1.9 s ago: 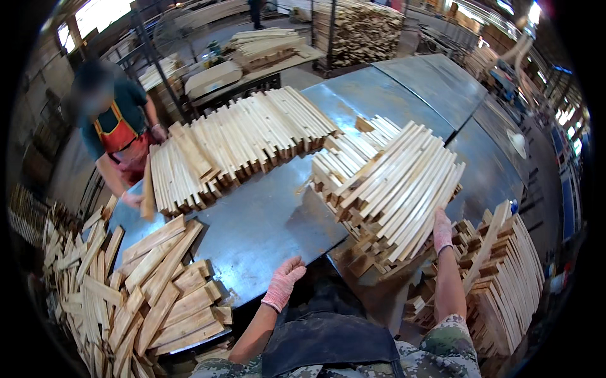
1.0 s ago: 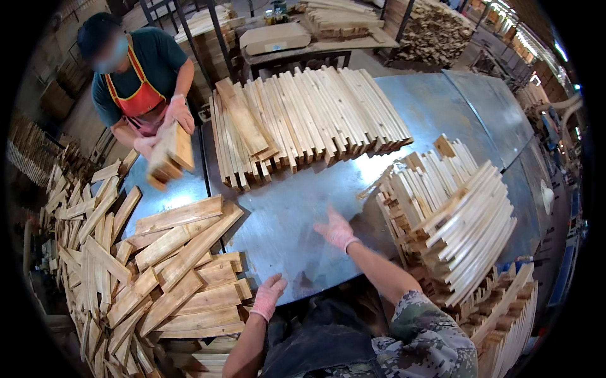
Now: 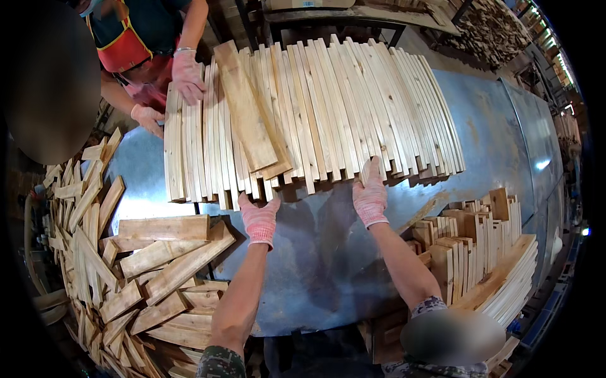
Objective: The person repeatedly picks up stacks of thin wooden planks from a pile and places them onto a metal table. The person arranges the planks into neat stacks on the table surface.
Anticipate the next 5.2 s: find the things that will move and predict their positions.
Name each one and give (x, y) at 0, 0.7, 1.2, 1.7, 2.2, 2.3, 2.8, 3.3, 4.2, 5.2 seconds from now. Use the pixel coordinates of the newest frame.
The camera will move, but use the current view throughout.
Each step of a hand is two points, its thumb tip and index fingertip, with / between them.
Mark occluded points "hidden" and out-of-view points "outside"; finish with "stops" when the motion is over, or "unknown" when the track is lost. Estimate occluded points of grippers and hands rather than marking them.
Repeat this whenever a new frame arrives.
bundle of thin wooden planks: (308, 113) (313, 206) (314, 271) (311, 275) (322, 296) (327, 304) (316, 319) (261, 369) outside outside
left hand: (278, 197)/(244, 192) (286, 264)/(260, 257) (291, 327)/(269, 316) (262, 260)/(247, 250) (284, 295)/(269, 274) (295, 302)/(281, 282) (304, 327)/(273, 302) outside/(250, 373) outside outside
right hand: (361, 183)/(380, 156) (363, 254)/(384, 237) (358, 321)/(376, 305) (373, 261)/(381, 243) (375, 282)/(371, 269) (386, 285)/(378, 274) (398, 250)/(379, 240) (274, 332)/(259, 314) (236, 376)/(231, 370) outside

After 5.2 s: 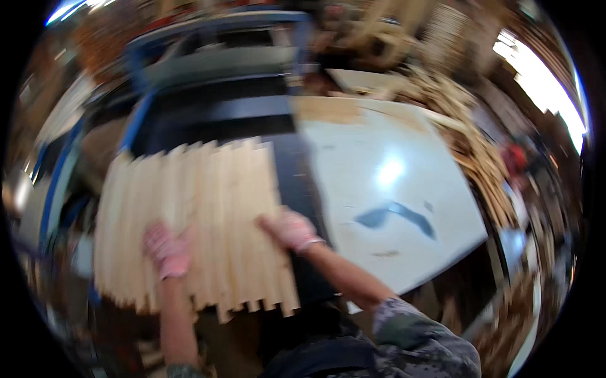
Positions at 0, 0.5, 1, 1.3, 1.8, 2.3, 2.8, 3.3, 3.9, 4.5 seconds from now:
bundle of thin wooden planks: (232, 227) (190, 168) hidden hidden hidden hidden hidden hidden hidden hidden
bundle of thin wooden planks: (498, 175) (498, 175) (498, 175) (498, 175) (498, 175) (498, 175) (498, 175) (498, 175) (504, 198) (499, 199)
left hand: (189, 229)/(159, 219) (184, 165)/(171, 149) (355, 256)/(357, 253) (354, 236)/(348, 237) (413, 214)/(407, 215) (413, 227)/(405, 227) (422, 217)/(414, 220) (444, 216)/(437, 218) (449, 214)/(441, 214) (458, 196)/(449, 191)
right hand: (263, 219)/(281, 220) (292, 281)/(276, 278) (383, 284)/(377, 287) (382, 280)/(376, 279) (415, 256)/(413, 258) (438, 260)/(434, 259) (439, 242)/(440, 246) (481, 227)/(477, 231) (474, 225)/(478, 234) (478, 236)/(485, 244)

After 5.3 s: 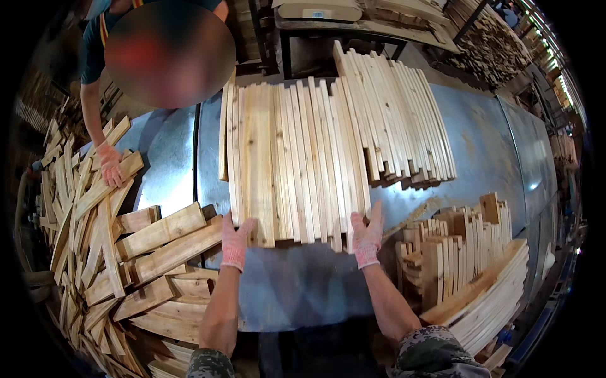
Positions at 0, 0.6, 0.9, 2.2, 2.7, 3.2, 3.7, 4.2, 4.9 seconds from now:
bundle of thin wooden planks: (298, 165) (304, 284) (303, 309) (319, 329) (278, 227) (279, 248) (292, 276) (287, 270) (297, 300)
wide wooden plank: (259, 165) (274, 264) (273, 270) (300, 257) (454, 275) hidden hidden hidden hidden
left hand: (253, 218)/(236, 209) (275, 312)/(255, 297) (291, 306)/(258, 285) (260, 327)/(253, 292) (215, 243)/(208, 228) (219, 247)/(216, 239) (227, 255)/(222, 247) (224, 255)/(220, 246) (228, 295)/(228, 286)
right hand: (352, 215)/(380, 200) (370, 293)/(378, 288) (364, 280)/(369, 277) (288, 304)/(291, 283) (460, 255)/(462, 256) (462, 285)/(464, 278) (351, 276)/(360, 262) (339, 261)/(345, 249) (338, 296)/(335, 281)

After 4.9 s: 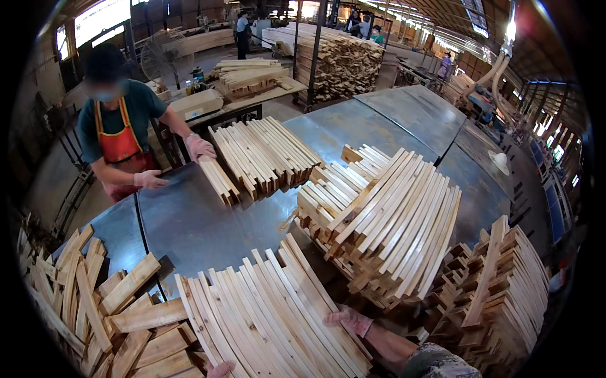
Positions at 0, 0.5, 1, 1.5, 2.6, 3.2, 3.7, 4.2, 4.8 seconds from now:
bundle of thin wooden planks: (270, 321) outside hidden hidden hidden hidden hidden hidden hidden
left hand: (229, 363)/(227, 358) outside outside unknown
right hand: (328, 318)/(320, 310) (313, 295)/(285, 285) outside outside outside unknown

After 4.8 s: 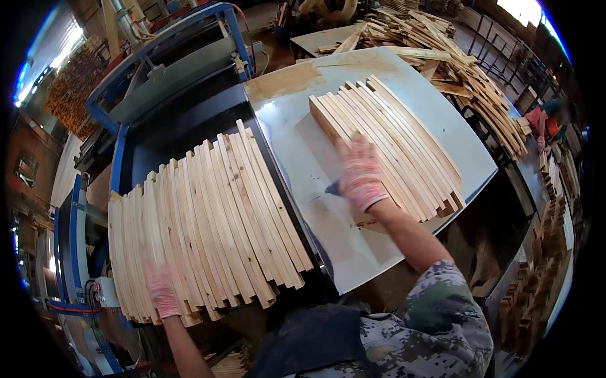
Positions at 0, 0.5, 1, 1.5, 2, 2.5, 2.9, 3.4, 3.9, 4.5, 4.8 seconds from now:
bundle of thin wooden planks: (390, 151) (390, 151) (390, 151) (390, 151) (390, 151) (390, 151) (397, 168) (354, 186) (356, 186) (375, 193) (285, 230)
single thin wooden plank: (350, 161) (382, 155) (326, 176) (277, 115) hidden hidden hidden hidden hidden hidden hidden
left hand: (164, 273)/(143, 263) (152, 286)/(129, 292) (128, 280)/(108, 274) (184, 314)/(198, 304) (247, 301)/(271, 294) (274, 250)/(282, 232) (344, 230)/(323, 211) (336, 224)/(310, 204) (358, 214)/(320, 200) (373, 199)/(336, 187) (289, 237)/(257, 217)
right hand: (343, 168)/(343, 139) (388, 158)/(386, 124) (322, 167)/(325, 167) (320, 171)/(317, 177) (356, 208)/(352, 199) (413, 140)/(420, 131) (411, 140)/(413, 150) (379, 165)/(388, 168) (392, 159)/(397, 163) (413, 159)/(412, 161) (336, 195)/(344, 194)

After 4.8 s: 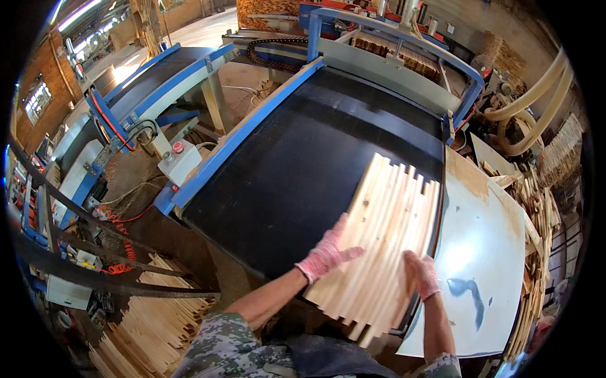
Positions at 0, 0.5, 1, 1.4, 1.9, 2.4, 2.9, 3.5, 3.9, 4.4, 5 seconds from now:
bundle of thin wooden planks: (381, 246) (274, 180) (262, 101) hidden hidden hidden hidden hidden hidden hidden hidden
left hand: (363, 252)/(343, 215) (266, 179)/(249, 155) (254, 118)/(260, 113) (376, 290)/(372, 292) (390, 295)/(383, 296) (432, 341)/(427, 340) (450, 305)/(445, 304) (465, 309)/(460, 306) (463, 315)/(456, 311) (477, 329)/(471, 329) (482, 347)/(474, 348)
right hand: (409, 253)/(407, 257) (304, 187)/(312, 190) (270, 244)/(270, 250) (317, 343)/(310, 343) (293, 344)/(290, 341) (358, 352)/(353, 349) (411, 338)/(401, 339) (444, 334)/(437, 336) (476, 360)/(470, 372) (477, 360)/(472, 373) (483, 352)/(480, 360)

